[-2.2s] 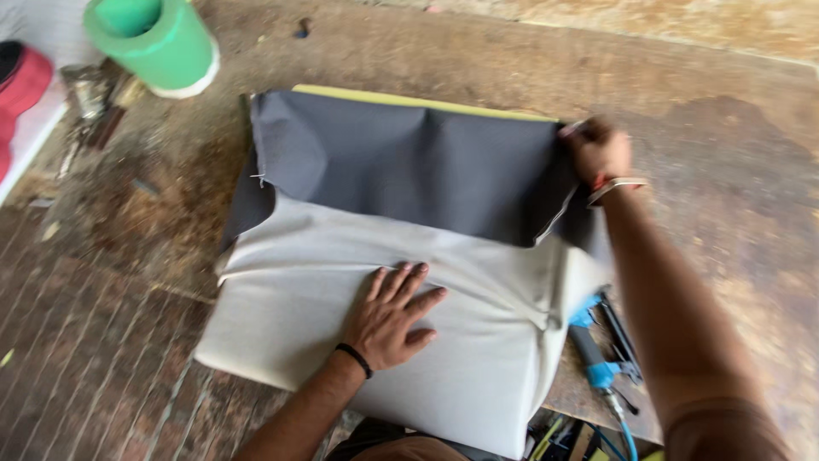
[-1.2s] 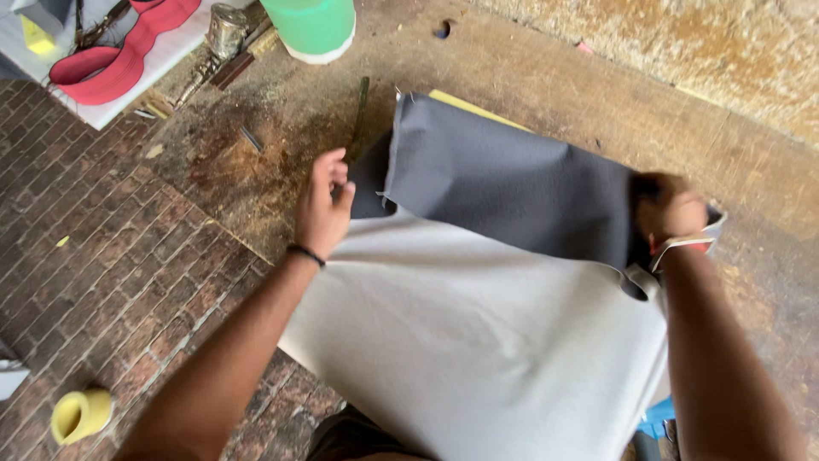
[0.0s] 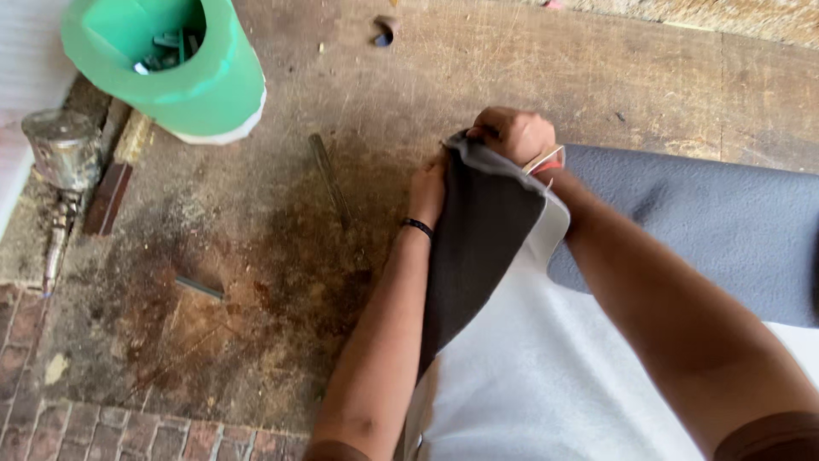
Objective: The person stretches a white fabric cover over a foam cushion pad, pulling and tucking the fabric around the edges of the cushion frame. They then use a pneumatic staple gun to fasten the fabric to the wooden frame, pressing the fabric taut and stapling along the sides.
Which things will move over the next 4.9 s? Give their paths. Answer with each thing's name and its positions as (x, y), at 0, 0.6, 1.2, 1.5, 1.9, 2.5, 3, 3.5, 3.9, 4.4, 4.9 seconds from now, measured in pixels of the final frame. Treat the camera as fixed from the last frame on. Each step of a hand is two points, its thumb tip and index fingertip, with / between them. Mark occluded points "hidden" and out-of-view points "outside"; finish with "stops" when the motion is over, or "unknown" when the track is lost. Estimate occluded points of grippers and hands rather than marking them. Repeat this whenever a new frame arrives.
white fabric cover with grey backing: (601, 327) (585, 320) (576, 322) (582, 320) (608, 335) (588, 326) (554, 319) (579, 321) (583, 313) (627, 354) (621, 367)
left hand: (442, 143)/(451, 152) (426, 232)/(435, 240) (415, 261)/(420, 265) (460, 370)/(451, 333) (542, 330)/(537, 275) (516, 219)/(504, 203) (410, 365)/(373, 330) (437, 409)/(390, 358) (471, 351)/(449, 300) (498, 302)/(475, 255) (573, 254)/(554, 212)
right hand: (464, 125)/(473, 124) (472, 121)/(483, 128) (468, 117)/(484, 121) (476, 116)/(483, 124) (468, 129)/(479, 119) (559, 134)/(562, 135) (561, 151)/(567, 122) (453, 396)/(431, 339) (418, 286)/(403, 252) (529, 361)/(535, 306) (566, 389)/(571, 333)

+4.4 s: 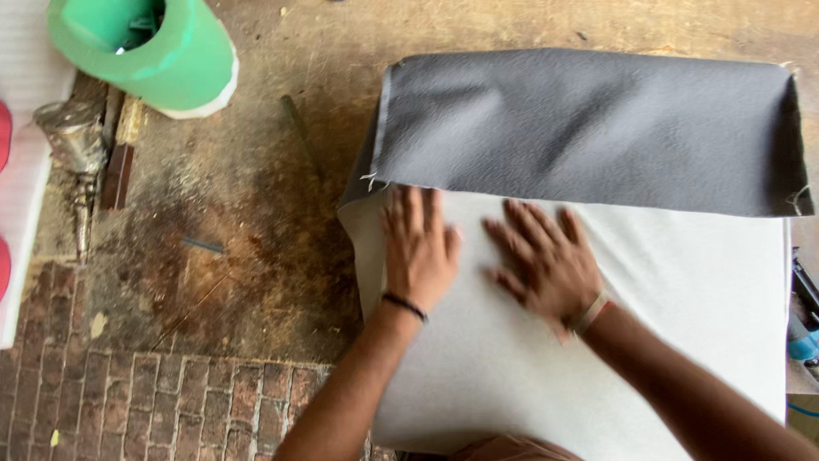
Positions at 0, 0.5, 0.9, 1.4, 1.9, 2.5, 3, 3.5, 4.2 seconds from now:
white fabric cover with grey backing: (582, 250) (583, 267) (572, 272) (542, 251) (548, 223) (530, 225) (541, 244) (643, 208) (443, 242)
left hand: (458, 218)/(433, 176) (530, 164)/(512, 127) (620, 228)/(608, 180) (638, 120)/(609, 116) (640, 79)/(609, 81) (661, 73)/(622, 75) (418, 396)/(395, 402) (438, 300)/(410, 292) (494, 312)/(479, 261)
right hand: (492, 270)/(496, 218) (530, 291)/(527, 237) (670, 177)/(690, 141) (667, 120)/(668, 113) (695, 76)/(678, 86) (657, 95)/(634, 105) (698, 53)/(685, 70) outside (681, 359)/(653, 350)

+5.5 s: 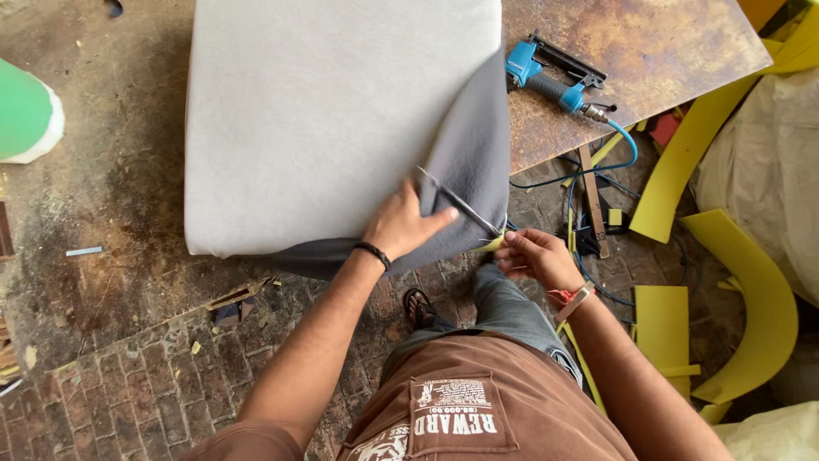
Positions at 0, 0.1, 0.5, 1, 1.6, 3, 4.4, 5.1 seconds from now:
white fabric cover with grey backing: (348, 122) (347, 122) (357, 131) (363, 139) (361, 139) (365, 140) (339, 88) (331, 110)
left hand: (452, 227)/(421, 222) (472, 251)/(451, 234) (483, 277)/(478, 276) (466, 270)/(454, 255) (471, 279)/(474, 279) (401, 245)/(397, 245) (236, 234)/(206, 237) (293, 273)/(307, 280)
right hand: (513, 234)/(505, 243) (516, 232)/(503, 242) (493, 224)/(473, 239) (482, 241)/(463, 223) (495, 227)/(463, 215) (462, 219)/(464, 218) (353, 156)/(343, 103) (287, 218)/(266, 172)

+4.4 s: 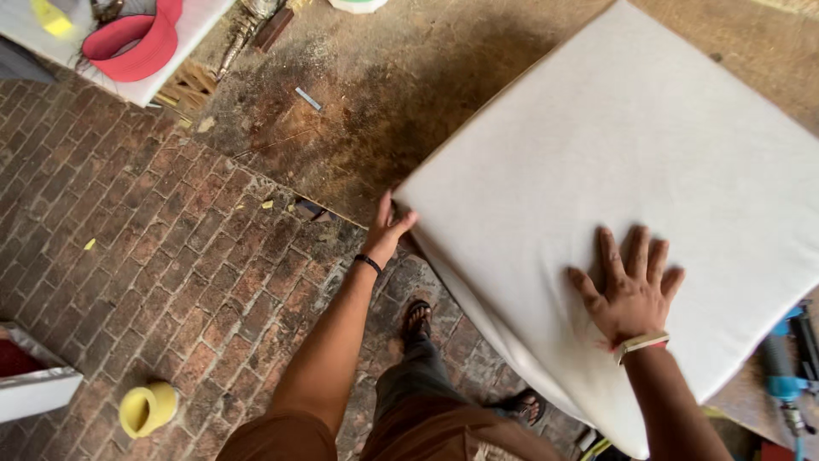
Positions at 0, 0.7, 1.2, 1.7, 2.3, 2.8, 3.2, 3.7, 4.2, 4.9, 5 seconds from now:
white fabric cover with grey backing: (614, 211) (599, 229) (603, 224) (626, 249) (626, 265) (624, 265) (624, 274) (647, 256) (641, 280) (628, 248) (630, 244)
left hand: (411, 214)/(385, 188) (421, 287)/(422, 298) (409, 261)/(404, 278) (452, 247)/(449, 244) (456, 241)/(461, 245) (440, 275)/(440, 278) (431, 273)/(429, 272) (512, 333)/(531, 305) (577, 190)/(576, 138) (768, 234)/(794, 200) (778, 218)/(805, 185)
right hand: (571, 272)/(606, 227) (474, 260)/(492, 209) (455, 260)/(465, 207) (464, 244)/(479, 225) (474, 241)/(484, 239) (467, 231)/(481, 230) (462, 259)/(480, 235) (506, 205)/(513, 174) (568, 391)/(611, 358) (781, 238)/(811, 210) (801, 217)/outside

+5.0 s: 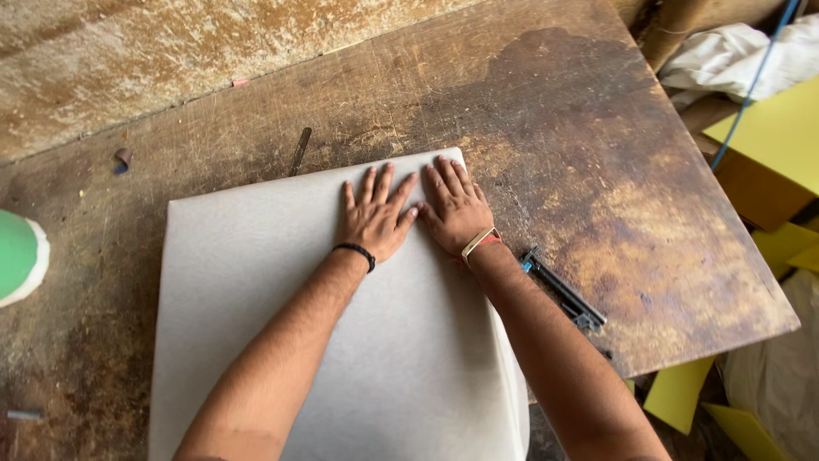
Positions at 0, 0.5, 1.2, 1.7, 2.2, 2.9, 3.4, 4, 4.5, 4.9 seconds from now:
white fabric cover with grey backing: (333, 320) (330, 314) (331, 312) (330, 309) (336, 332) (332, 338) (338, 347) (331, 349) (337, 326) (308, 352)
left hand: (417, 209)/(413, 173) (427, 179)/(420, 151) (437, 174)/(414, 161) (451, 161)/(444, 173) (474, 255)/(465, 260) (416, 334)/(411, 291) outside/(470, 424) (494, 456)/(491, 396) (478, 434)/(459, 383) outside/(295, 441)
right hand: (421, 203)/(431, 164) (453, 190)/(454, 204) (445, 175)/(452, 176) (447, 178)/(460, 169) (463, 224)/(471, 233) (491, 310)/(497, 316) (487, 309)/(499, 314) (499, 397)/(504, 401) (481, 383)/(460, 390) (447, 412)/(438, 414)

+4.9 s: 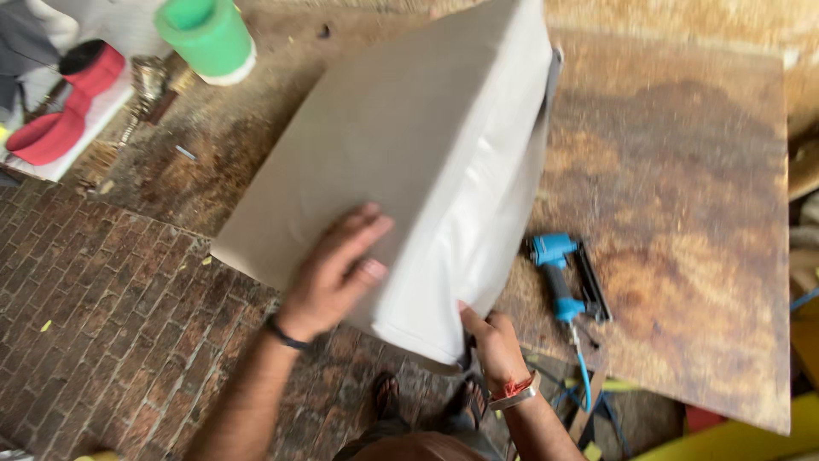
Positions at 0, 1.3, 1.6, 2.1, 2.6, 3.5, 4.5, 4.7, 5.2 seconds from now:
white fabric cover with grey backing: (409, 192) (150, 88) (184, 74) (159, 48) (188, 74) (198, 43) (203, 22) (231, 56) (287, 60)
wooden cushion frame with yellow foam: hidden (272, 151) (264, 168) (284, 165) (288, 189) (281, 162) (282, 134) (252, 141) (260, 140)
left hand: (376, 264)/(381, 224) (108, 276)/(113, 259) (55, 239)/(16, 198) (277, 51)/(290, 44) (342, 113)/(319, 83) (310, 87)/(326, 80) (314, 72)/(315, 65) outside outside
right hand: (464, 306)/(452, 311) outside (448, 38)/outside (469, 45)/(481, 37) (492, 65)/(500, 43) (473, 13)/(442, 67) (443, 14)/(423, 34) (440, 27)/(424, 33) (439, 65)/(432, 67)

